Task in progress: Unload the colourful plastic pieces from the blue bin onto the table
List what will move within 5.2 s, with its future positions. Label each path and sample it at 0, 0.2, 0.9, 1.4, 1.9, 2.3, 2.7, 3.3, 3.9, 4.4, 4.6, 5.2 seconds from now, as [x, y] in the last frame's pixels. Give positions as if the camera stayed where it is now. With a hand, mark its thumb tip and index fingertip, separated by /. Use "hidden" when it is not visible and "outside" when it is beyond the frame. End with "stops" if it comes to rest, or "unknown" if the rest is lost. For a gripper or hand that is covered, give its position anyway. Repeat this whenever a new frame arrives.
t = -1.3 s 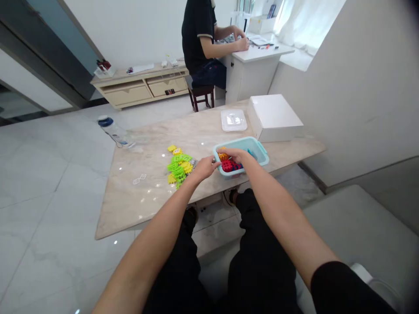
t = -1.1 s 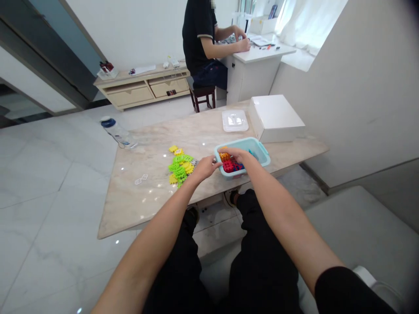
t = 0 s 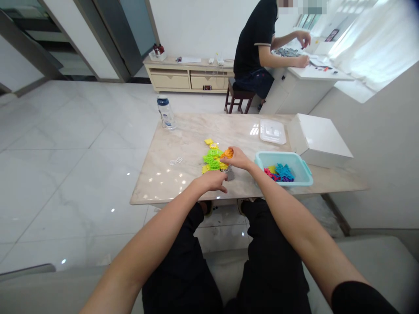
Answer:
bunch of orange plastic pieces: [227, 154] [220, 157] stops
bunch of red plastic pieces: [271, 175] [271, 175] [271, 175] [271, 175] [271, 175] [265, 172] [264, 172] [284, 161] [231, 151] [221, 155] [220, 158] [223, 159]
left hand: [225, 193]/[226, 183] [214, 192]/[210, 189] [209, 191]/[207, 188] [220, 192]/[215, 190] [252, 188]/[246, 182] [256, 187]/[250, 181] [246, 185]/[241, 179] [242, 182]/[237, 179] [208, 169]/[202, 169] [210, 162]/[204, 155] [205, 145]/[201, 143] [215, 151]/[215, 148]
right hand: [221, 160]/[227, 150] [217, 165]/[221, 152] [217, 173]/[219, 152] [237, 148]/[237, 139] [280, 164]/[278, 160] [266, 181]/[259, 169] [264, 177]/[259, 171] [276, 170]/[279, 162] [226, 159]/[231, 150] [219, 161]/[223, 155] [215, 164]/[223, 152] [227, 165]/[231, 156]

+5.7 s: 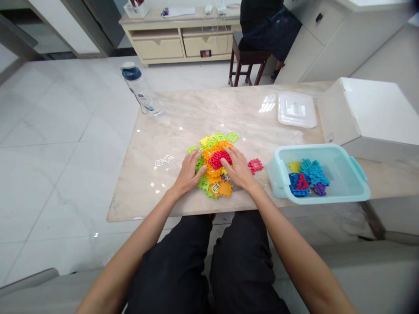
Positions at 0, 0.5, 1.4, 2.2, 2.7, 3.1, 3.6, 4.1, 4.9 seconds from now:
bunch of blue plastic pieces: [312, 173] [312, 173] [312, 173] [312, 173] [312, 173] [302, 170] [302, 166] [302, 163] [319, 158]
left hand: [205, 165]/[203, 150] [195, 173]/[192, 159] outside [182, 274]/[178, 247] [298, 172]/[287, 165] [288, 181]/[280, 178] [279, 186]/[271, 184] [281, 188]/[273, 185] [276, 187]/[266, 186]
right hand: [224, 158]/[225, 148] [238, 174]/[238, 156] outside/[313, 306] [305, 167]/[293, 163] [332, 168]/[327, 161] [285, 178]/[308, 158] [291, 174]/[313, 156] [300, 167]/[309, 161] [314, 162]/[321, 155]

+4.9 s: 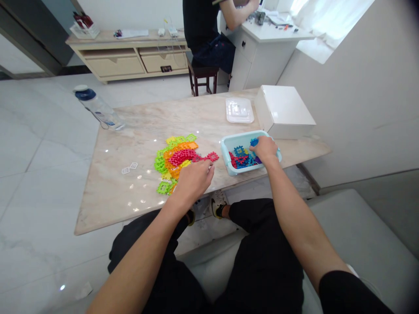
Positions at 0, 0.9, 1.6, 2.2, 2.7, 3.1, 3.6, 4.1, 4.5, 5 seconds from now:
light blue plastic bin: [251, 152] [251, 152] [251, 152] [251, 152] [251, 152] [251, 152] [251, 152] [251, 152] [251, 152] [241, 158]
bunch of blue plastic pieces: [254, 145] [253, 130] [189, 152] [179, 155] stops
bunch of teal and red plastic pieces: hidden [239, 158] [239, 158] [239, 158] [239, 158] [239, 158] [239, 156] [238, 155] [234, 160] [230, 166]
left hand: [213, 167]/[211, 169] [208, 165]/[207, 168] [164, 176]/[165, 179] [166, 178]/[166, 180] [173, 177]/[172, 177] [192, 172]/[189, 172] [217, 173]/[214, 171] [211, 177]/[209, 175] [212, 177]/[210, 175] [226, 181]/[217, 165]
right hand: [251, 148]/[255, 142] [247, 129]/[252, 132] [180, 151]/[186, 153] [177, 155]/[177, 152] [221, 132]/[217, 135] [249, 147]/[251, 143] [235, 149]/[249, 146] [234, 146]/[243, 149] [225, 153]/[235, 153] [221, 160]/[230, 158]

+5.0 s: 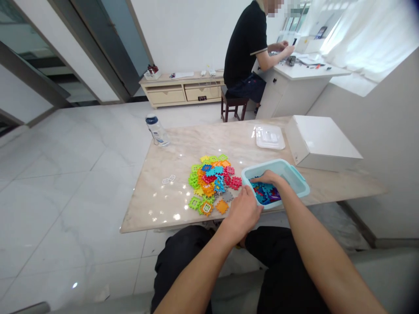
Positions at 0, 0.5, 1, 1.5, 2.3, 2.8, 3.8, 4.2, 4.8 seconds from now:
bunch of teal and red plastic pieces: [262, 189] [259, 187] [259, 184] [281, 168] [220, 163] [210, 171] [214, 172] stops
left hand: [261, 205]/[251, 187] [260, 207]/[248, 185] [261, 205]/[251, 185] [260, 197]/[254, 184] [194, 194]/[191, 185] [198, 192]/[196, 184] [219, 193]/[217, 187] [246, 197]/[243, 191] [264, 205]/[260, 198]
right hand: [251, 182]/[260, 181] [249, 185]/[254, 183] [250, 184]/[254, 181] [280, 166]/[286, 168] [217, 160]/[220, 162] [206, 169]/[209, 167] [288, 163]/[283, 160] [276, 179]/[282, 179] [278, 179]/[280, 180]

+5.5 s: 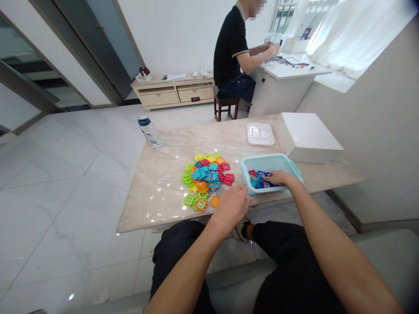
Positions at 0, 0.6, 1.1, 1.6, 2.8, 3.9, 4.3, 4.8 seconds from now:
left hand: [251, 199]/[246, 195] [251, 199]/[246, 195] [252, 199]/[247, 195] [260, 195]/[255, 177] [259, 197]/[255, 186] [259, 198]/[255, 188] [259, 198]/[255, 188] [259, 200]/[255, 191]
right hand: [263, 178]/[269, 182] [262, 178]/[268, 181] [262, 178]/[269, 174] [261, 177]/[270, 174] [260, 183]/[267, 180] [267, 191]/[267, 184] [271, 190]/[268, 183] [264, 190]/[269, 185]

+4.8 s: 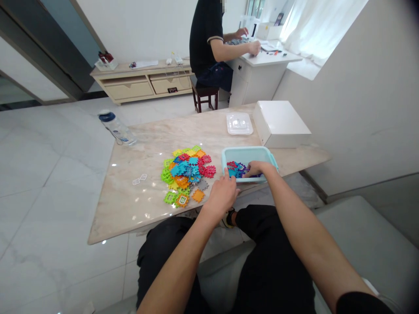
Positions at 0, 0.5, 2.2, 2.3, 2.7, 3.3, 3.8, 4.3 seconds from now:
light blue plastic bin: [250, 164] [250, 166] [247, 172] stops
bunch of mostly purple plastic pieces: [244, 170] [245, 173] [238, 173] [237, 173] [249, 163] [198, 157] [186, 165] [184, 166]
left hand: [238, 190]/[233, 182] [237, 191]/[233, 180] [232, 191]/[227, 181] [232, 190]/[227, 182] [210, 168]/[210, 162] [145, 169]/[147, 165] [141, 172]/[143, 169] [147, 174]/[149, 170]
right hand: [244, 179]/[249, 174] [245, 183]/[247, 177] [230, 183]/[235, 178] [230, 181]/[234, 178] [241, 161]/[243, 161] [189, 154]/[193, 155] [180, 161]/[186, 157] [184, 162]/[188, 155]

